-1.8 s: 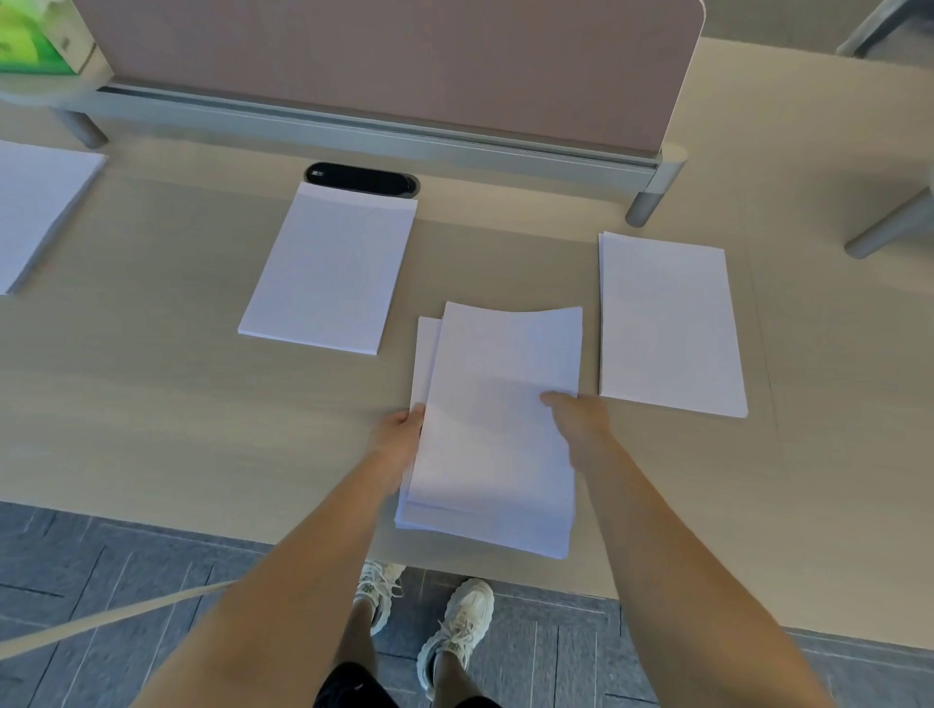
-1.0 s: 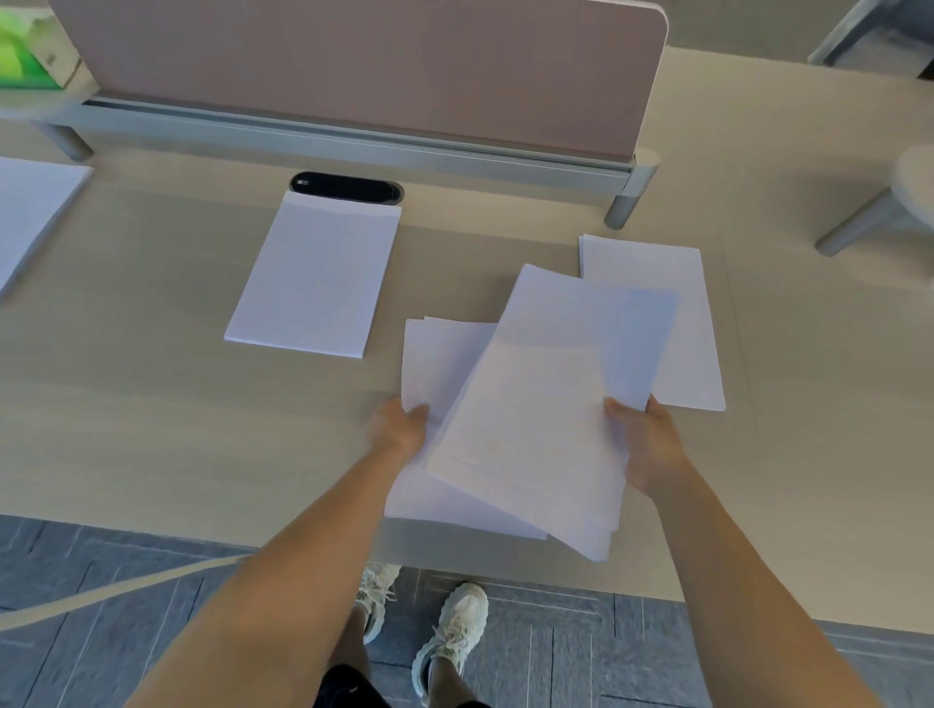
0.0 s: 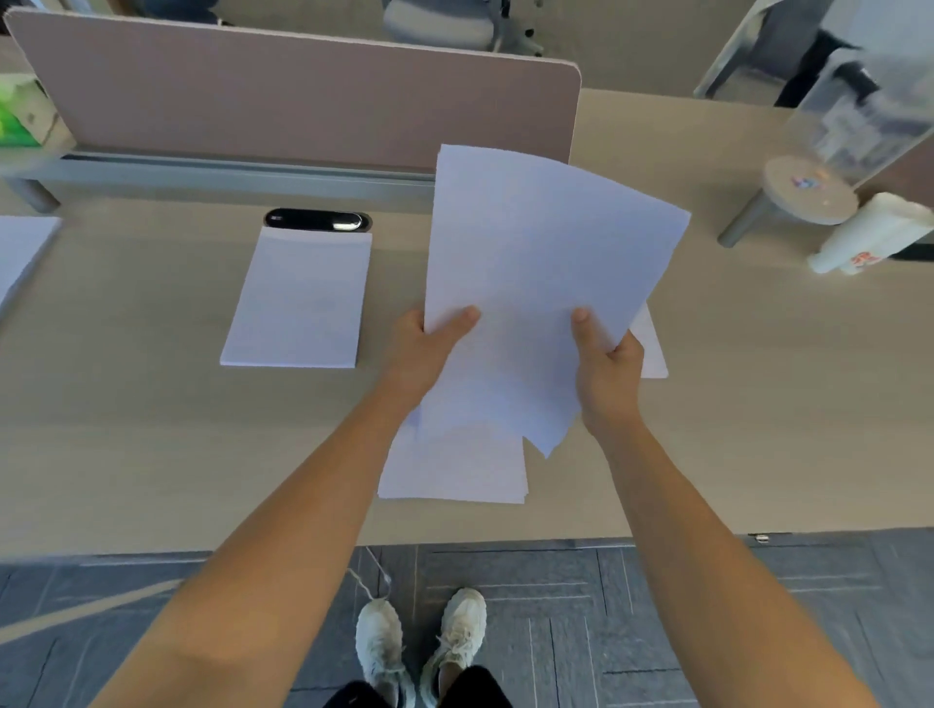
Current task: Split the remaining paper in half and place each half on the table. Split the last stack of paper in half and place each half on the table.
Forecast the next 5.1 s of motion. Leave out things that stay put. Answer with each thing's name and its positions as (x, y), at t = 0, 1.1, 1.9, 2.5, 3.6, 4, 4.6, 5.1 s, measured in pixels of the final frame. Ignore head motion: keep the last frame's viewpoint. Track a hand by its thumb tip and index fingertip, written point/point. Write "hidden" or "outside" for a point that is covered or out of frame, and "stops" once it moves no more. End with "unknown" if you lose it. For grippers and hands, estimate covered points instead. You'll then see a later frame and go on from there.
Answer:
stack of white paper: (528, 292) (713, 355) (835, 287) (881, 336) (758, 290) stops
left hand: (473, 312)/(473, 309) (617, 363)/(592, 351) (736, 249)/(718, 268) (803, 295)/(756, 313) (710, 285)/(682, 295) (719, 286)/(676, 301) (637, 289)/(602, 301) (575, 328)/(546, 331)
right hand: (578, 310)/(568, 305) (680, 356)/(690, 349) (875, 233)/(845, 239) (877, 302)/(887, 325) (763, 280)/(754, 294) (769, 283)/(770, 299) (711, 290)/(705, 301) (656, 322)/(657, 338)

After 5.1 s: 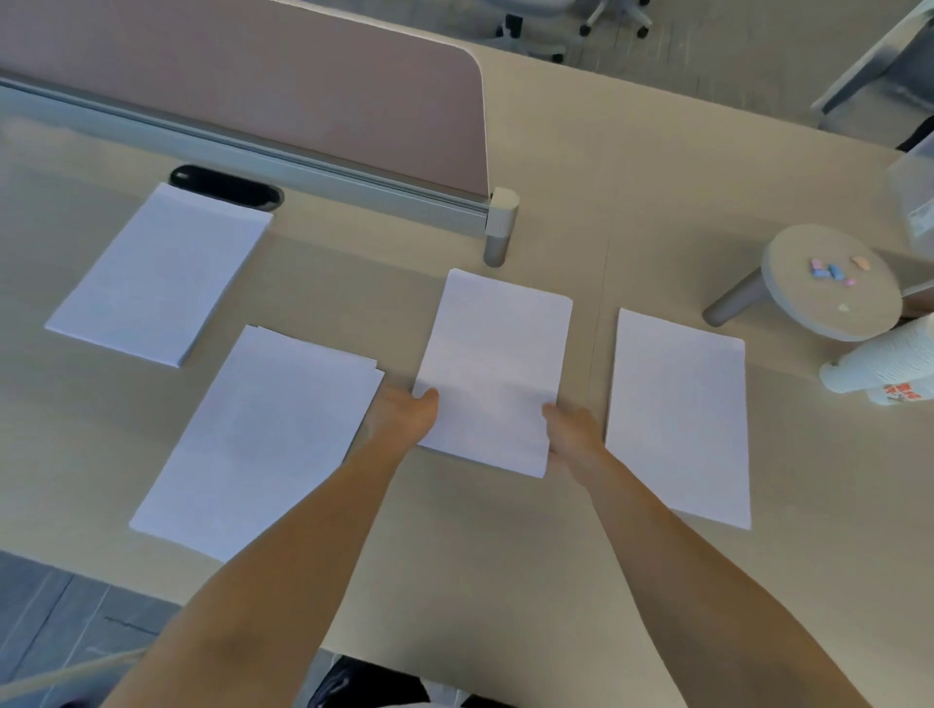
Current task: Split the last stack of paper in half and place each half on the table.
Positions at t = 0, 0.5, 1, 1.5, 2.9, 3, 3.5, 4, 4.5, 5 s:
stack of white paper: (263, 438) (263, 438) (263, 438) (263, 438) (344, 396) (399, 382) (868, 510) (929, 613) outside outside
left hand: (431, 390)/(409, 381) (428, 448)/(422, 385) (430, 449)/(424, 389) (341, 393)/(309, 365) (280, 381)/(289, 380) (355, 373)/(356, 371) (810, 517)/(806, 502) (877, 629)/(872, 614) (922, 660)/(903, 636) outside
right hand: (544, 407)/(538, 428) (512, 480)/(551, 418) (518, 467)/(546, 421) (434, 408)/(442, 404) (367, 373)/(375, 377) (432, 360)/(437, 362) outside outside outside outside

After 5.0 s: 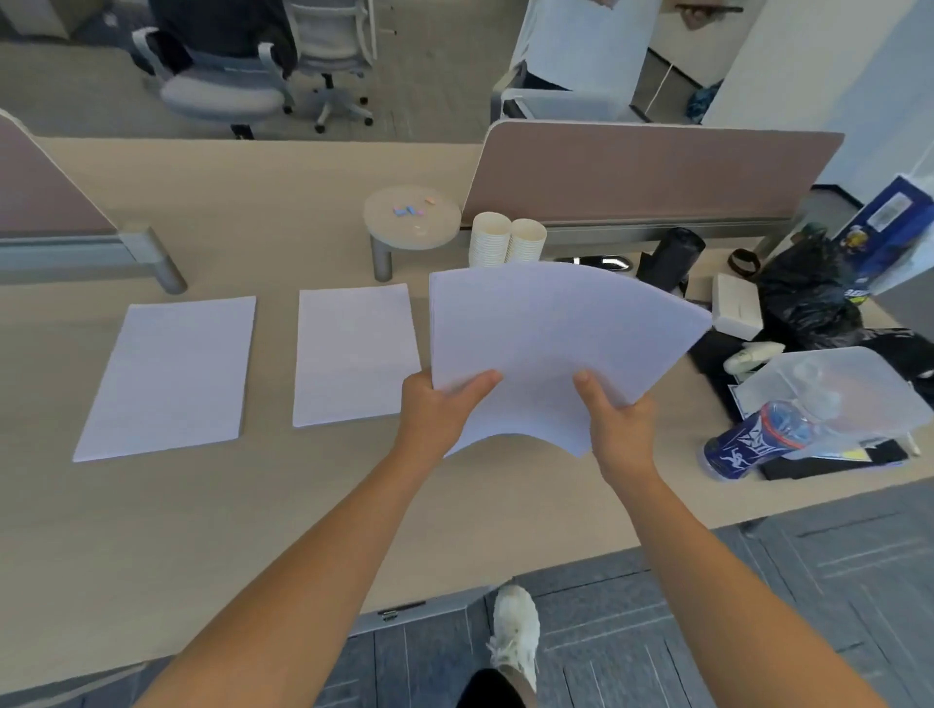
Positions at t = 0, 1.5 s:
stack of white paper: (543, 353) (613, 328)
left hand: (497, 377)/(487, 370) (596, 315)/(592, 325)
right hand: (576, 373)/(588, 365) (635, 306)/(643, 323)

